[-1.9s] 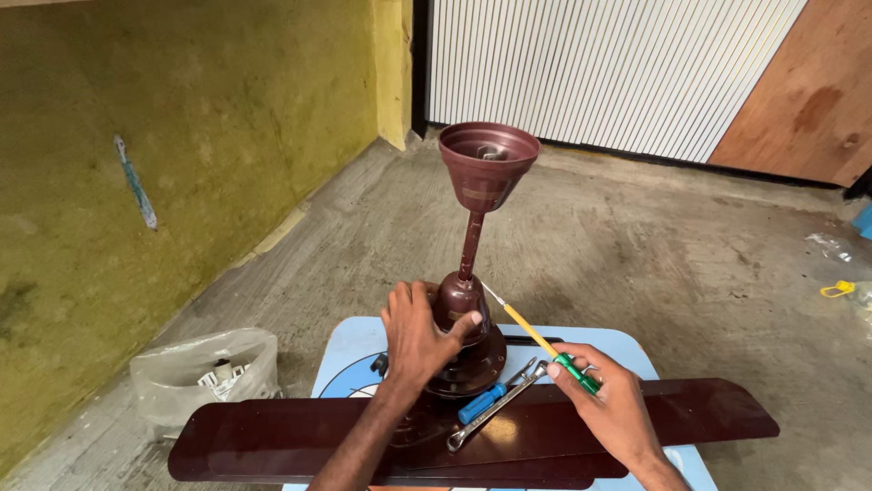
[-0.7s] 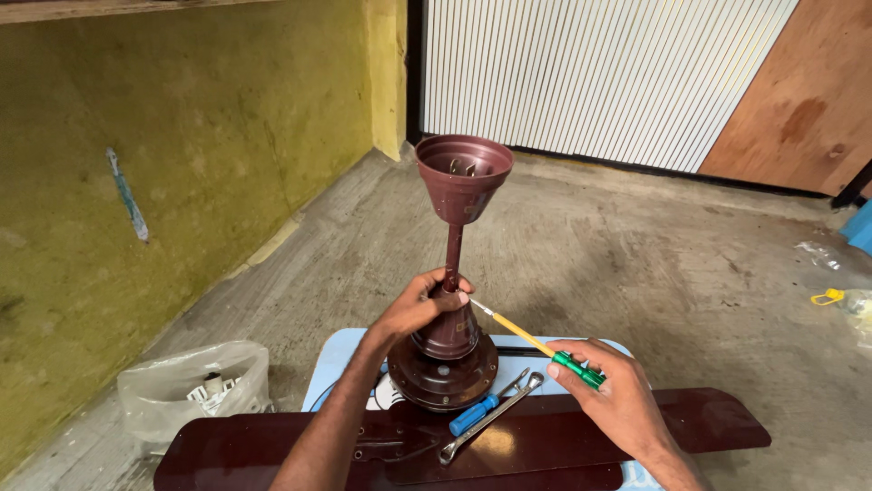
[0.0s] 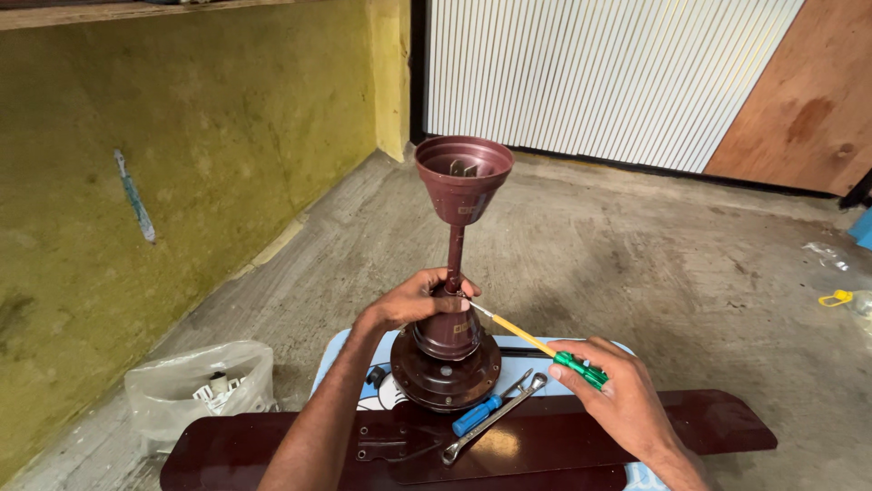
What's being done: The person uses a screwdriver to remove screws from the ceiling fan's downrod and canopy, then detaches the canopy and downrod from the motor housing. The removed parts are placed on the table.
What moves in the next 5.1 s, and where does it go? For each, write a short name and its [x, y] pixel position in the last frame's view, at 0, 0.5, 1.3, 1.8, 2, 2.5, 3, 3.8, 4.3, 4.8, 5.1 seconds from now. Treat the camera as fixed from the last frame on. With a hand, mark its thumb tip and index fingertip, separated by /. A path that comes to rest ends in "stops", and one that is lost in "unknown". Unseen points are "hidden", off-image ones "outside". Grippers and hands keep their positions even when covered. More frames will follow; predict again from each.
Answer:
green-handled screwdriver with yellow shaft: [538, 345] [539, 344] [539, 352] [533, 335] [533, 335] [533, 328] [546, 283] [543, 266] [550, 267] [551, 267] [559, 273]
left hand: [466, 306]/[472, 294] [467, 307]/[471, 293] [465, 298]/[474, 292] [465, 296]/[473, 291] [466, 298]/[473, 284] [471, 342]/[443, 281] [481, 292]/[446, 238] [474, 274]/[454, 228] [471, 272]/[455, 226] [473, 275]/[454, 224] [480, 278]/[458, 222]
right hand: [554, 371]/[552, 345] [554, 371]/[553, 345] [559, 347]/[539, 368] [543, 362]/[555, 336] [549, 354]/[547, 347] [548, 351]/[551, 336] [564, 311]/[565, 292] [570, 306]/[577, 275] [578, 274]/[575, 288] [567, 292]/[575, 274] [578, 271]/[575, 299]

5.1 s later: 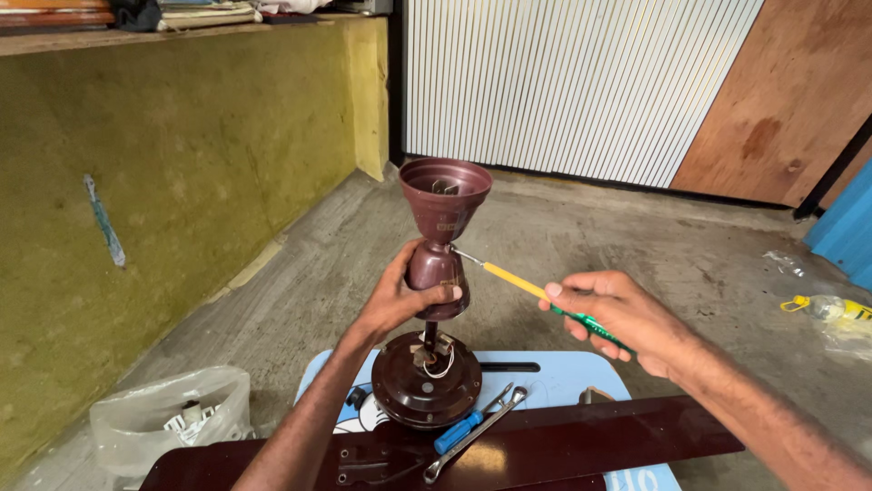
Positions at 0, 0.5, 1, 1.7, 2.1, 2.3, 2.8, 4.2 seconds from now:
green-handled screwdriver with yellow shaft: [531, 289] [554, 343] [490, 418] [481, 407] [480, 407] [482, 409] [484, 411] [494, 388]
left hand: [456, 297]/[433, 241] [430, 350]/[406, 295] [435, 352]/[423, 328] [432, 349]/[431, 333] [431, 350]/[428, 337] [434, 346]/[438, 331] stops
right hand: [549, 287]/[547, 314] [575, 368]/[568, 371] [501, 454]/[506, 435] [490, 434]/[492, 414] [494, 433]/[493, 415] [492, 433]/[493, 414] [494, 434]/[495, 415] [509, 404]/[501, 397]

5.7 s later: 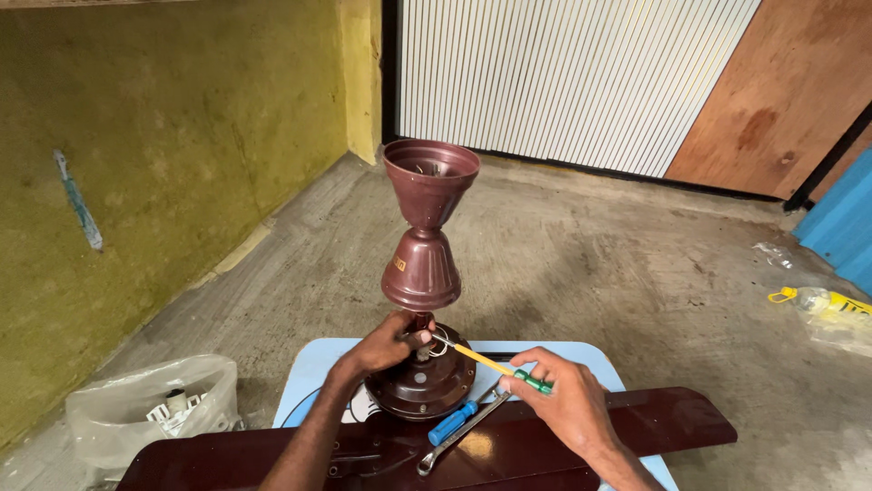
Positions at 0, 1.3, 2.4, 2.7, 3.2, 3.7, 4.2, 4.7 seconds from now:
green-handled screwdriver with yellow shaft: [496, 366] [489, 371] [449, 336] [453, 331] stops
left hand: [431, 336]/[432, 325] [431, 333]/[432, 327] [419, 329]/[418, 311] [423, 331]/[422, 321] stops
right hand: [506, 383]/[516, 364] [519, 386]/[517, 392] [429, 331]/[429, 341] [431, 330]/[431, 336] [428, 331]/[431, 326] [433, 330]/[433, 331] stops

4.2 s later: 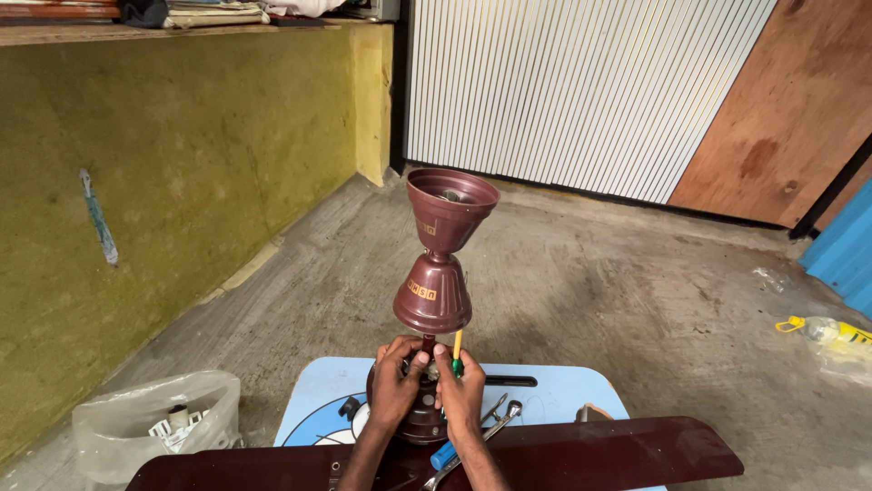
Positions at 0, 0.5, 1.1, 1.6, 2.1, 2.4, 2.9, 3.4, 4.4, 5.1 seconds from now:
green-handled screwdriver with yellow shaft: [456, 352] [457, 350] [456, 349] [454, 350] [457, 356] [461, 359] [457, 355] [456, 359] [478, 341] [595, 420]
maroon fan downrod with two canopies: [437, 261] [430, 259] [432, 261] [439, 257] [444, 262] [448, 267] [438, 267] [441, 265] [454, 198] [518, 402]
left hand: [429, 355]/[425, 343] [427, 354]/[424, 343] [427, 352]/[422, 339] [427, 349]/[423, 336] [428, 351]/[421, 339] [427, 355]/[422, 346] [426, 352]/[425, 338] [427, 352]/[423, 342] [406, 318]/[404, 307] [395, 454]/[398, 441]
right hand: [438, 348]/[435, 352] [435, 347]/[435, 351] [436, 347]/[436, 345] [433, 350]/[436, 344] [436, 347]/[435, 348] [445, 347]/[438, 352] [439, 348]/[436, 345] [434, 358]/[435, 351] [458, 350]/[454, 343] [626, 398]/[586, 394]

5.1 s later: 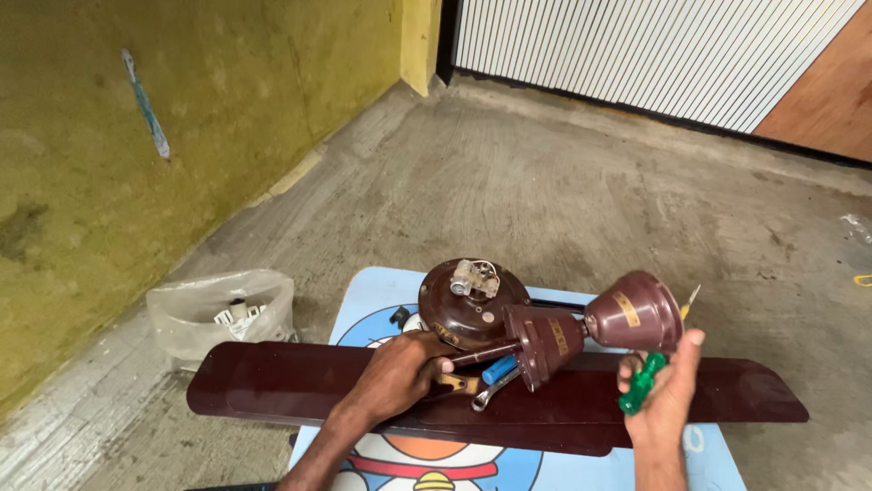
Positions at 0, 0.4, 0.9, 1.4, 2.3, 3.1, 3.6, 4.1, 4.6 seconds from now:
green-handled screwdriver with yellow shaft: [659, 355] [685, 372] [687, 371] [703, 368] [504, 363] [465, 412] [484, 426] [509, 356] [504, 355]
maroon fan downrod with two canopies: [580, 329] [592, 351] stops
left hand: [450, 364]/[452, 352] [479, 375]/[474, 366] [426, 453]/[428, 450] outside/[405, 487] [401, 335]/[407, 325] [480, 303]/[466, 239] [486, 312]/[478, 262] [477, 303]/[469, 263] [474, 306]/[471, 266]
right hand: [702, 337]/[652, 329] [682, 356]/[675, 362] [668, 364]/[673, 360] [662, 357]/[697, 350] [502, 405]/[507, 371] [477, 436]/[480, 411] [514, 487]/[506, 438] [512, 393]/[524, 366] [509, 394]/[515, 368]

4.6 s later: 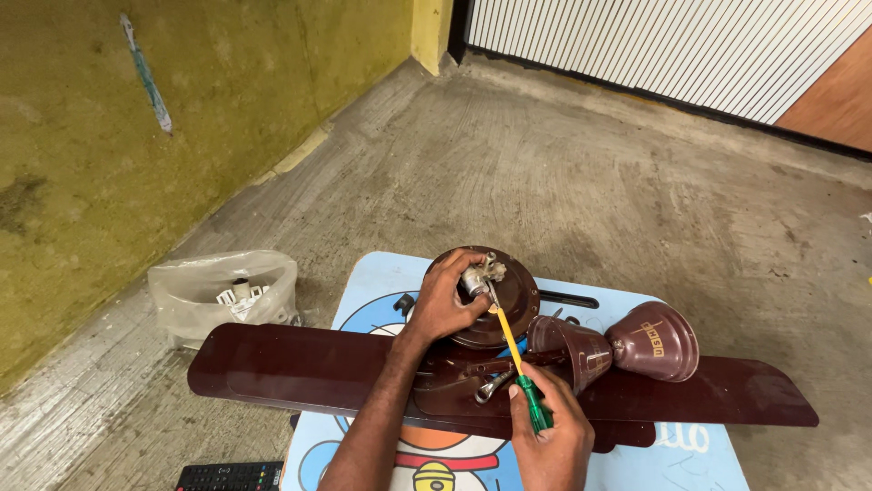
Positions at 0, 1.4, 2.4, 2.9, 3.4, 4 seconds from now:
green-handled screwdriver with yellow shaft: [514, 351] [517, 336] [520, 340] [524, 343] [606, 356] [592, 329]
left hand: [484, 299]/[482, 258] [490, 299]/[487, 259] [482, 306]/[487, 261] [473, 301]/[487, 262] [468, 300]/[452, 241] [477, 326]/[494, 301]
right hand: [517, 390]/[525, 364] [524, 389]/[530, 353] [533, 359]/[544, 360] [538, 359]/[543, 359] [612, 393]/[612, 379] [616, 361]/[607, 324]

